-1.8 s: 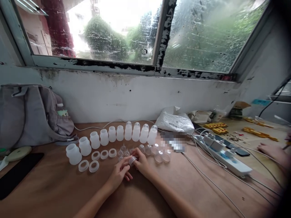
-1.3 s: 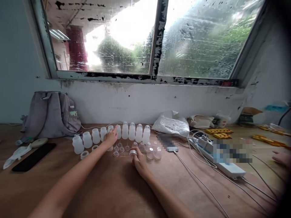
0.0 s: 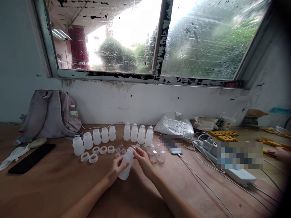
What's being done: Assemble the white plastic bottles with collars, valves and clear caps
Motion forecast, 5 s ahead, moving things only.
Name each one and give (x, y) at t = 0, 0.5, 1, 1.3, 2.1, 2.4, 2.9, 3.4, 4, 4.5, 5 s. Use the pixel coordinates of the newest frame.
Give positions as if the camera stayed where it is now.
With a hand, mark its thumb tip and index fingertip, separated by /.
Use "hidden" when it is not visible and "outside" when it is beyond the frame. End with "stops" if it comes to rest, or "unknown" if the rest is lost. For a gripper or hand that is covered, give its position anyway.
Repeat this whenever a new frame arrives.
white plastic bottle: (126, 167) (124, 169) (125, 172) (125, 170) (127, 171) (127, 163) (120, 155) (122, 161) (124, 166) (124, 168) (123, 169)
white collar with clear valve: (130, 152) (134, 155) (136, 160) (132, 156) (132, 156) (132, 155) (124, 148) (127, 151) (131, 153) (131, 154) (130, 155)
clear dome cap: (137, 147) (137, 147) (137, 147) (137, 147) (137, 147) (137, 147) (137, 148) (136, 148) (134, 149) (133, 151) (133, 152)
left hand: (129, 161)/(131, 157) (126, 159)/(132, 165) (129, 164)/(133, 169) (128, 161)/(132, 164) (131, 166)/(133, 165) (132, 167)/(130, 155) (124, 159)/(121, 150) (128, 163)/(126, 157) (130, 168)/(129, 162) (129, 167)/(129, 165) (128, 168)/(130, 166)
right hand: (134, 151)/(132, 144) (137, 149)/(133, 152) (139, 147)/(139, 152) (135, 155)/(133, 152) (133, 154)/(129, 150) (131, 155)/(129, 150) (138, 150)/(139, 144) (138, 147)/(140, 145) (137, 148)/(135, 145) (137, 148)/(133, 145) (137, 151)/(133, 147)

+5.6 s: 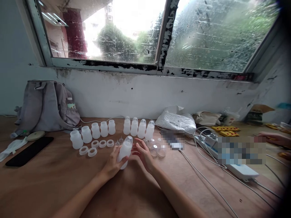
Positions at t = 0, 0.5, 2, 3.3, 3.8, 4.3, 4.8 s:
white plastic bottle: (125, 154) (124, 154) (120, 127) stops
white collar with clear valve: (128, 144) (124, 145) (120, 121) stops
white collar ring: (110, 143) (110, 143) (111, 142) (119, 153) (120, 153) (120, 155) (122, 153)
clear dome cap: (129, 141) (124, 142) (120, 119) stops
left hand: (128, 155)/(127, 148) (127, 154)/(123, 140) (114, 137)/(113, 137) (119, 157)/(121, 150) (122, 157)/(122, 149) (120, 152)/(121, 151) (119, 148)/(121, 148)
right hand: (138, 143)/(135, 139) (136, 145)/(135, 143) (132, 150)/(130, 150) (132, 151)/(128, 148) (132, 150)/(128, 146) (130, 152)/(127, 147) (125, 153)/(124, 151)

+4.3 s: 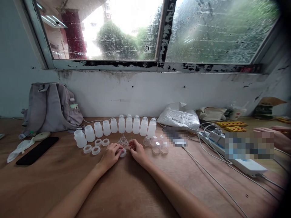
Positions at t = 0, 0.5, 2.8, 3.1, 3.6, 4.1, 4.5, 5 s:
white plastic bottle: (114, 125) (114, 125) (118, 139) (127, 152) (125, 150) (124, 151) (124, 152) (124, 153)
white collar ring: (122, 153) (124, 151) (134, 143) (134, 143) (133, 139) (132, 142) (132, 143) (133, 146)
clear silicone valve: (123, 152) (124, 150) (136, 144) (136, 143) (135, 138) (135, 141) (136, 142) (137, 145)
left hand: (123, 150)/(123, 149) (121, 146)/(124, 146) (120, 136)/(121, 134) (128, 150)/(125, 140) (130, 151)/(128, 142) (128, 150)/(128, 143) (128, 149)/(130, 144) (129, 152)/(130, 146)
right hand: (133, 150)/(129, 145) (127, 151)/(126, 149) (134, 143)/(132, 139) (136, 141)/(134, 137) (137, 139)/(141, 131) (134, 143)/(135, 133) (137, 139)/(134, 137) (138, 137)/(140, 145)

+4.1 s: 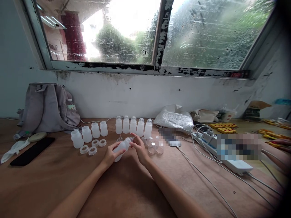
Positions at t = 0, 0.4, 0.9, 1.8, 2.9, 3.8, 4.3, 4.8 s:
white plastic bottle: (121, 151) (120, 152) (120, 153) (120, 153) (120, 147) (124, 155) (127, 158) (127, 152)
white collar ring: (128, 142) (129, 143) (130, 147) (127, 144) (126, 140) (132, 148) (134, 149) (133, 146)
clear silicone valve: (130, 140) (131, 141) (133, 144) (130, 141) (128, 137) (135, 146) (136, 146) (135, 143)
clear dome cap: hidden hidden hidden hidden (139, 132) (135, 145) (137, 147) (132, 143)
left hand: (125, 150)/(124, 143) (124, 149)/(126, 144) (125, 152)/(127, 146) (124, 148)/(126, 147) (124, 148)/(122, 141) (128, 155)/(128, 146) (132, 157)/(132, 149) (131, 156)/(129, 146)
right hand: (131, 143)/(131, 134) (133, 140)/(130, 137) (134, 137)/(136, 145) (130, 143)/(127, 140) (140, 135)/(142, 132) (138, 141)/(135, 141) (139, 143)/(136, 142) unknown

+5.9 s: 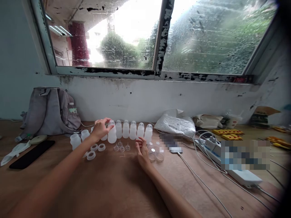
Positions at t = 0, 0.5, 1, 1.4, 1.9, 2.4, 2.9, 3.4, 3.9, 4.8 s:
white collar ring: (101, 147) (101, 147) (101, 147) (102, 147) (108, 147) (114, 154) (119, 158) (118, 160) (118, 160) (123, 157)
clear silicone valve: (128, 147) (128, 147) (128, 147) (127, 148) (127, 150) (120, 160) (119, 158) (119, 160) (119, 160) (123, 156)
left hand: (114, 126)/(112, 122) (112, 124)/(110, 122) (112, 124)/(110, 119) (103, 146)/(103, 145) (109, 152)/(109, 151) (113, 159)/(114, 151) (119, 162)/(119, 152) (120, 164)/(120, 155) (118, 158)/(119, 158) (121, 162)/(123, 154)
right hand: (137, 143)/(138, 138) (132, 147)/(132, 142) (131, 149)/(130, 145) (130, 153)/(128, 147) (132, 152)/(130, 150) (124, 158)/(121, 159) (127, 155)/(123, 155) (127, 155)/(123, 155) (126, 156)/(122, 155) (125, 156)/(125, 154)

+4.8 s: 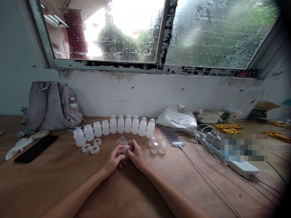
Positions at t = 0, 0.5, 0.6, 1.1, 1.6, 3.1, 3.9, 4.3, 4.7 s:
white plastic bottle: (106, 127) (106, 127) (106, 127) (106, 127) (114, 139) (123, 159) (121, 158) (122, 160) (123, 156)
white collar ring: (127, 150) (128, 151) (128, 151) (131, 146) (134, 139) (130, 146) (129, 145) (130, 147) (128, 145)
clear silicone valve: (127, 149) (129, 150) (129, 149) (132, 146) (134, 139) (133, 143) (132, 141) (133, 144) (130, 142)
left hand: (125, 155)/(126, 148) (125, 159)/(127, 149) (125, 159)/(128, 149) (108, 128)/(106, 121) (115, 133)/(114, 132) (127, 152)/(128, 155) (126, 151)/(127, 155) (126, 151)/(128, 156) (128, 156)/(128, 149)
right hand: (129, 149)/(129, 148) (130, 151)/(129, 147) (130, 151)/(129, 147) (134, 150)/(128, 142) (134, 141)/(134, 135) (134, 140)/(133, 143) (135, 139)/(132, 139) (135, 141)/(133, 141) (131, 145)/(129, 141)

